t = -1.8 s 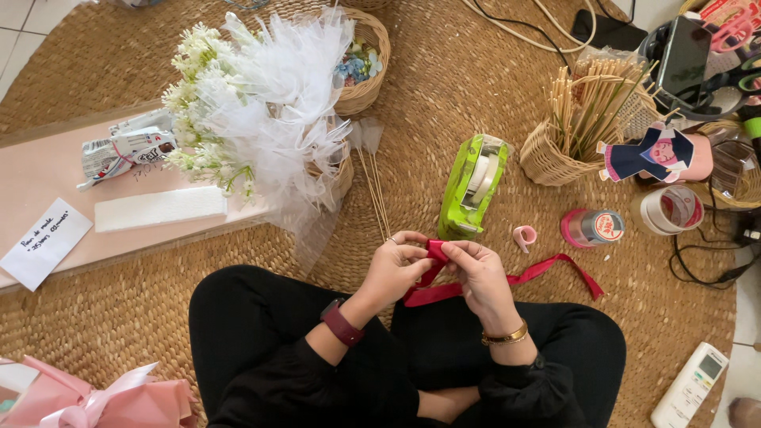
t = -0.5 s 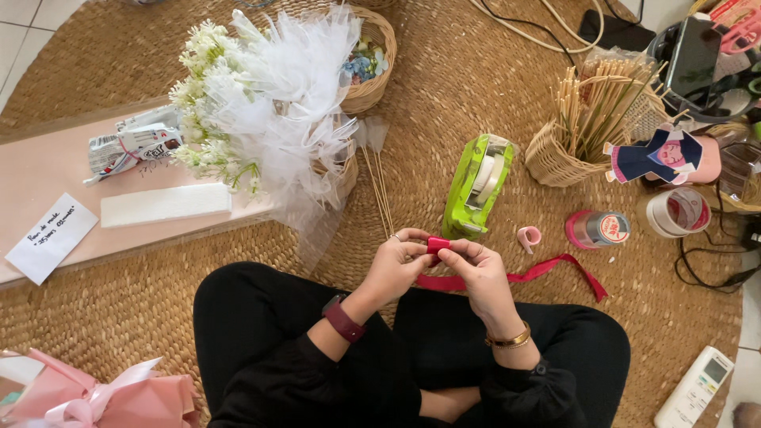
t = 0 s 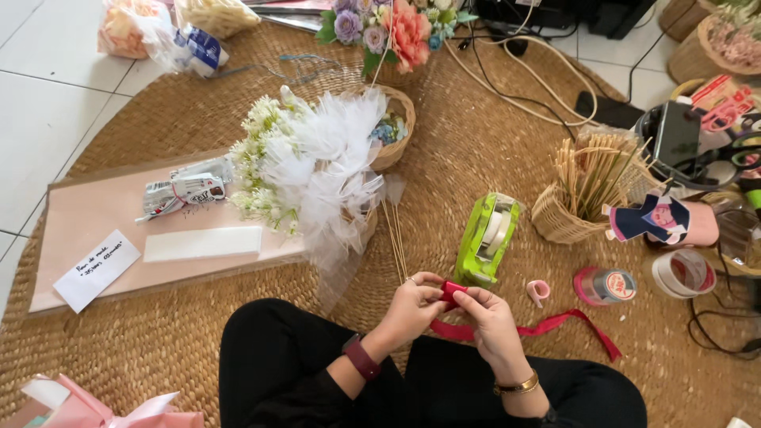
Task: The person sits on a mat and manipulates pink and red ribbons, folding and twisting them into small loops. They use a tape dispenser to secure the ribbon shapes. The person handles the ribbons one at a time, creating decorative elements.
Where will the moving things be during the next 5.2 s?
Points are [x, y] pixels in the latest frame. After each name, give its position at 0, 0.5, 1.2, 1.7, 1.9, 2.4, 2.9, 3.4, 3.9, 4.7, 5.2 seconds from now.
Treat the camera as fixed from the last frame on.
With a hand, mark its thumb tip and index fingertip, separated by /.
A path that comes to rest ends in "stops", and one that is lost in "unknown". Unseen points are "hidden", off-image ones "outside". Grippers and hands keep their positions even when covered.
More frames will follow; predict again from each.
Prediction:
red satin ribbon: [453, 291] [449, 292] [453, 296] [451, 293] [454, 293] [457, 294] [449, 311] [442, 308] [460, 297] [454, 291] [456, 292]
left hand: [446, 303]/[447, 306] [446, 301]/[450, 299] [447, 302]/[449, 301] [445, 295]/[445, 299] [448, 302]/[448, 301] [446, 303]/[453, 296] [440, 311]/[462, 282] [430, 303]/[446, 301] [452, 304]/[453, 299] stops
right hand: [458, 296]/[456, 293] [458, 298]/[456, 291] [463, 293]/[459, 293] [454, 297]/[450, 294] [458, 295]/[459, 296] [459, 289]/[459, 288] [448, 311]/[451, 305] [437, 315]/[442, 308] [459, 293]/[465, 294] [454, 298]/[452, 288] [454, 295]/[456, 294]

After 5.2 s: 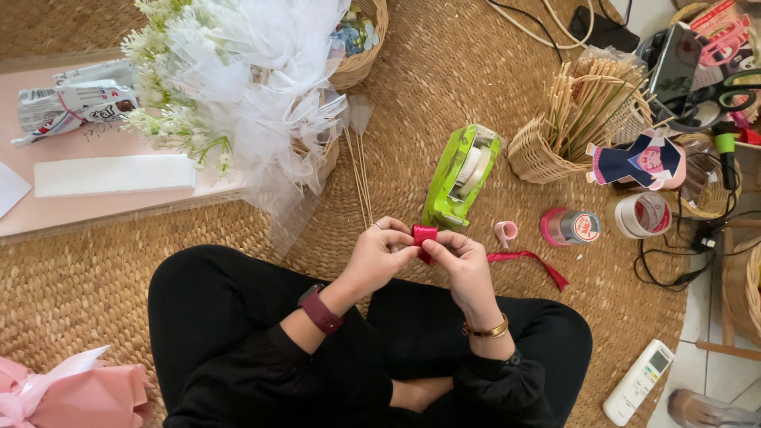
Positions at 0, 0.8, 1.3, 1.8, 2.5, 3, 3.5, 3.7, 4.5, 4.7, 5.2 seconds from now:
left hand: [416, 250]/[416, 243] [417, 252]/[417, 246] [416, 250]/[418, 247] [411, 243]/[416, 236] [402, 236]/[417, 229] [405, 244]/[408, 216] [405, 246]/[416, 232] [411, 243]/[415, 235] [410, 251]/[419, 229] [412, 253]/[421, 228] [410, 237]/[415, 234]

